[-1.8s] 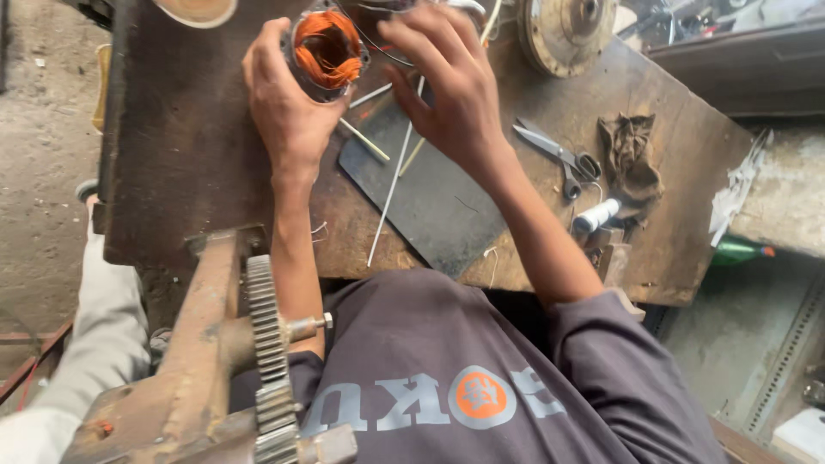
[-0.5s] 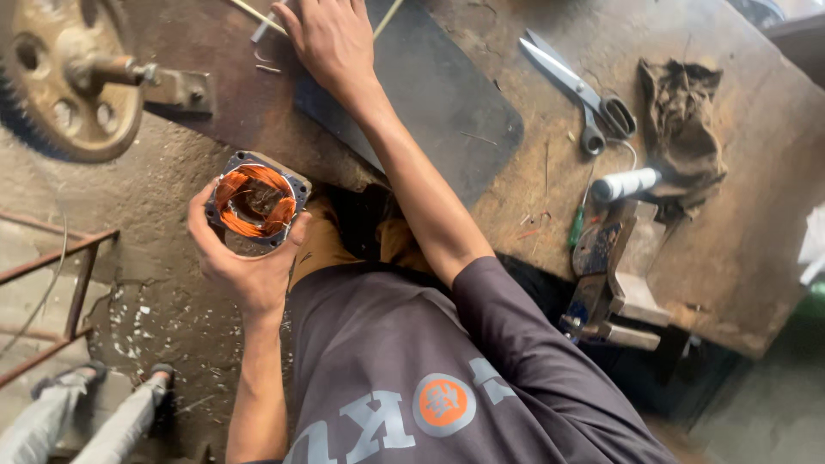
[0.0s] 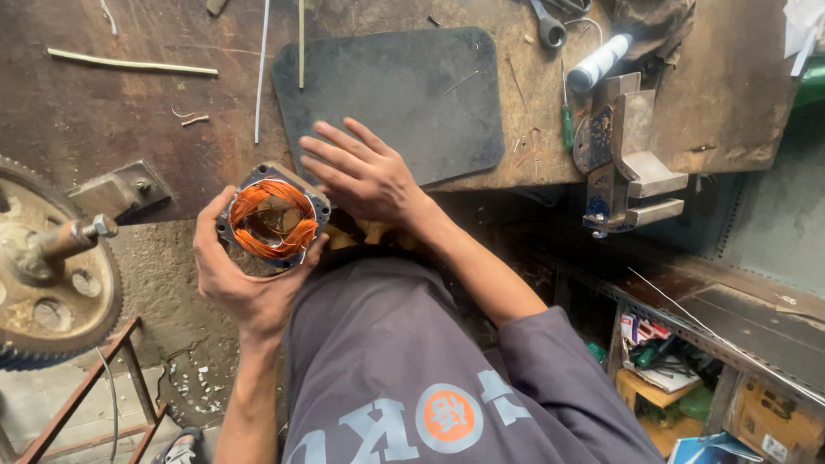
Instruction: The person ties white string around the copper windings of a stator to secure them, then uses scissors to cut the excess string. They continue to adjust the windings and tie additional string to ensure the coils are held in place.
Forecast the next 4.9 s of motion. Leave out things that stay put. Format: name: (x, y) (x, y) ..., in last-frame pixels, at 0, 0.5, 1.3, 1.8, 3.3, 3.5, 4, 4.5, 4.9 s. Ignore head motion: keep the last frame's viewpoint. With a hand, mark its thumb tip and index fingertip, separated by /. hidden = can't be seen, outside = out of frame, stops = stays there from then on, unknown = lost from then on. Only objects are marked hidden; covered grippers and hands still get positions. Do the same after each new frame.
stator with copper windings: (272, 218) (352, 156) (401, 108) (397, 108) (383, 101) (379, 102) (392, 98) (379, 96) (384, 93)
left hand: (324, 237)/(223, 199) (389, 178)/(306, 128) (405, 152)/(392, 64) (397, 138)/(400, 127) (386, 140)/(382, 142) (386, 137)/(383, 138) (384, 95)/(359, 57) (403, 133)/(396, 116) (396, 128)/(395, 108)
right hand: (302, 187)/(277, 153) (436, 70)/(452, 6) (420, 147)/(428, 73) (406, 140)/(406, 125) (400, 137)/(397, 120) (398, 134)/(395, 121) (433, 114)/(423, 84) (412, 119)/(410, 109) (407, 124)/(405, 110)

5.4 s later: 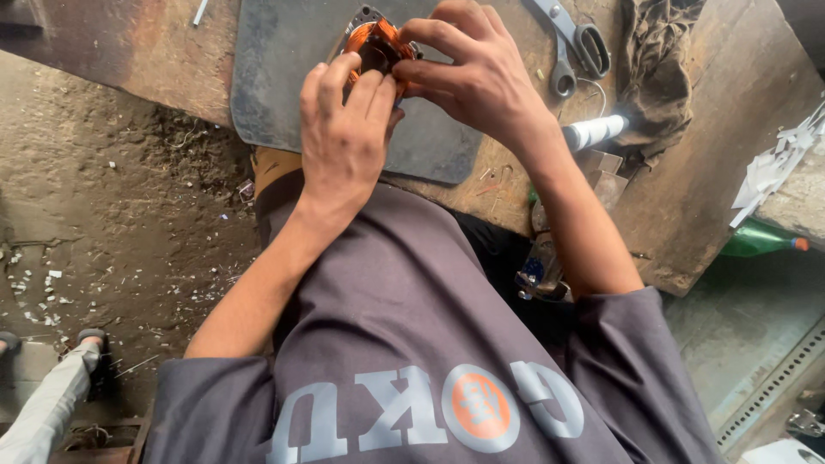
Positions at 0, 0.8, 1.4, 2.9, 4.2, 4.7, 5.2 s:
stator with copper windings: (378, 54) (383, 52) (379, 52) (381, 52) (389, 41) stops
left hand: (401, 114)/(386, 76) (364, 48)/outside (370, 58)/outside (386, 66)/(399, 56) outside (484, 14)/(477, 6) (506, 50)/(498, 49)
right hand: (409, 92)/(403, 69) (396, 51)/(400, 15) (401, 63)/(402, 13) (492, 68)/(479, 61) (487, 21)/(476, 16) (490, 59)/(515, 15) (561, 61)/(575, 50)

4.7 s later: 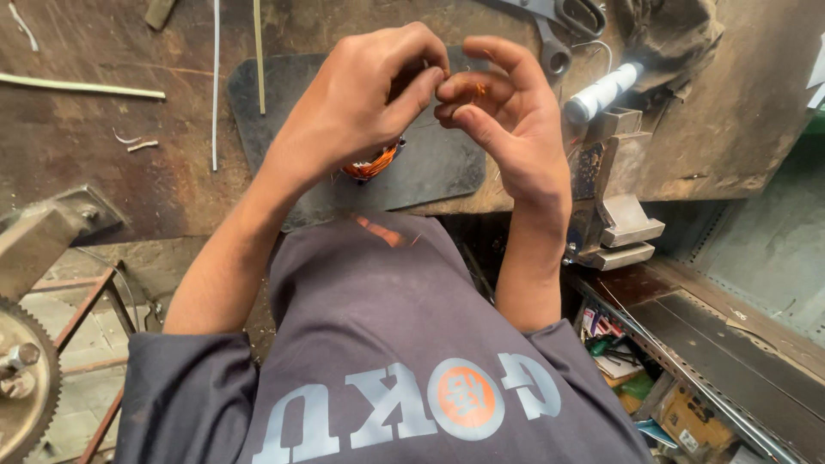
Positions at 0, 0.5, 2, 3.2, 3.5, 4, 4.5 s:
left hand: (442, 75)/(433, 67) (473, 98)/(467, 91) (441, 86)/(438, 71) (388, 78)/(389, 64) (426, 79)/(434, 71) (461, 49)/(494, 42) (312, 49)/(322, 37)
right hand: (461, 110)/(475, 48) (530, 92)/(543, 74) (456, 130)/(456, 115) (491, 61)/(490, 39) (511, 40)/(514, 19) (486, 55)/(467, 24) (419, 140)/(422, 112)

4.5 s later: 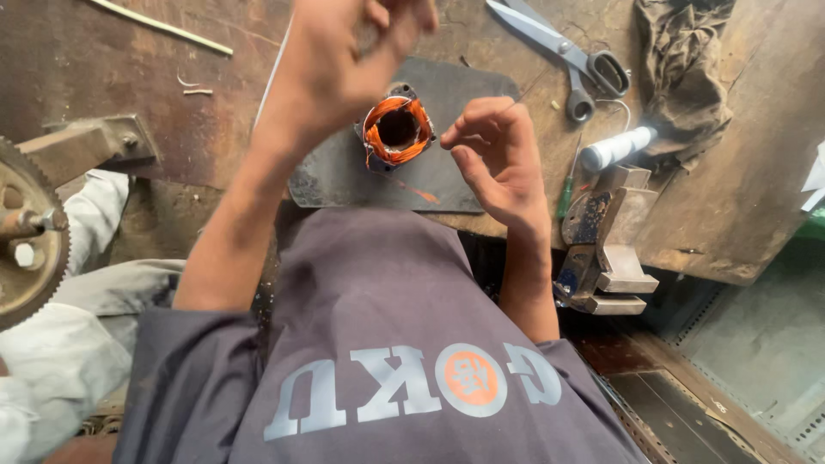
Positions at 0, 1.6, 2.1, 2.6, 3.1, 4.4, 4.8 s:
right hand: (460, 144)/(470, 118) (508, 109)/(503, 106) (543, 100)/(544, 93) (593, 101)/(595, 89) (563, 108)/(582, 99) (543, 108)/(543, 106) (563, 115)/(554, 115)

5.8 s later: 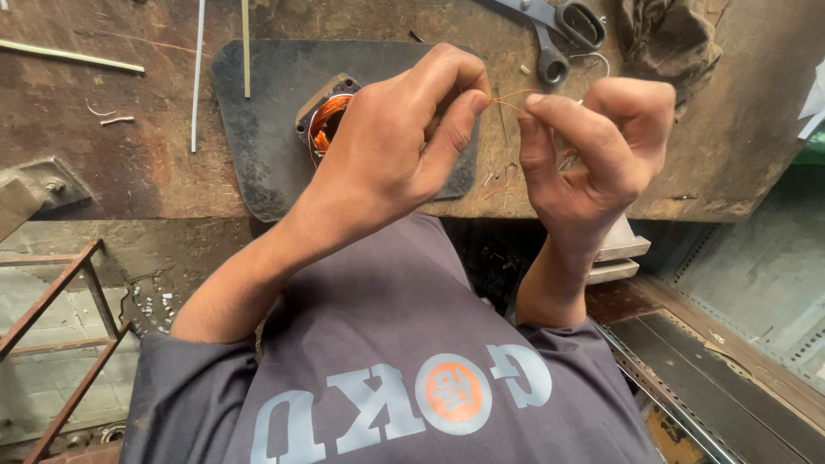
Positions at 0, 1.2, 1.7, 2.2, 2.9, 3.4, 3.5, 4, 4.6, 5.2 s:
left hand: (482, 101)/(469, 94) (355, 109)/(372, 112) (280, 165)/(281, 152) (262, 176)/(260, 162) (444, 293)/(447, 277) (470, 276)/(468, 257) (474, 271)/(472, 253) (485, 250)/(487, 234) (491, 284)/(507, 275) (286, 197)/(285, 189)
right hand: (516, 117)/(538, 106) (660, 59)/(671, 35) (393, 107)/(383, 95) (591, 126)/(582, 121) (487, 288)/(499, 279) (480, 267)/(486, 261) (480, 260)/(486, 252) (500, 235)/(505, 236) (421, 214)/(421, 196) (312, 177)/(296, 174)

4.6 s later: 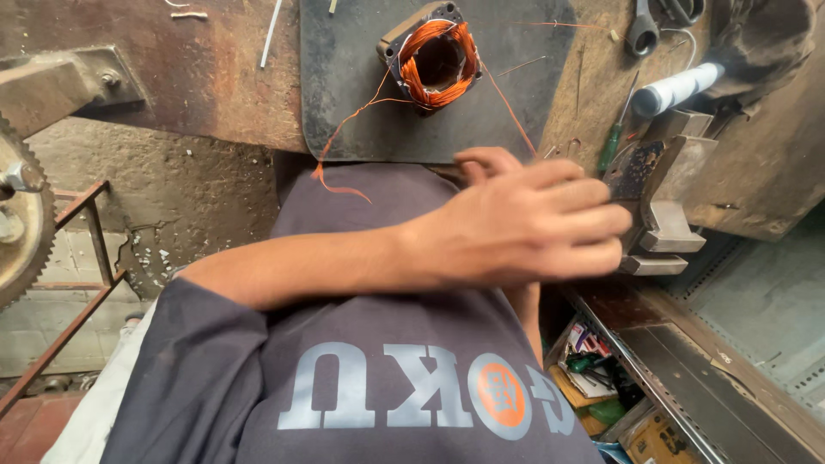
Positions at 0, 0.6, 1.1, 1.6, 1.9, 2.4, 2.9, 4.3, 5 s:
stator with copper windings: (433, 61) (433, 61) (433, 61) (433, 61) (437, 61) (447, 79) (442, 79) (439, 80) (442, 73)
left hand: (580, 248)/(603, 238) (350, 134)/(348, 126) (351, 120)/(348, 114) (294, 126)/(296, 114) (373, 58)/outside (412, 157)/(442, 133) (430, 145)/(458, 130) (412, 118)/(410, 79) (373, 64)/(384, 33)
right hand: (493, 171)/(495, 152) (382, 117)/(370, 107) (389, 114)/(371, 106) (430, 134)/(415, 122) (449, 125)/(472, 74) (479, 164)/(482, 140) (455, 163)/(465, 147) (461, 85)/(470, 64) (491, 110)/(493, 87)

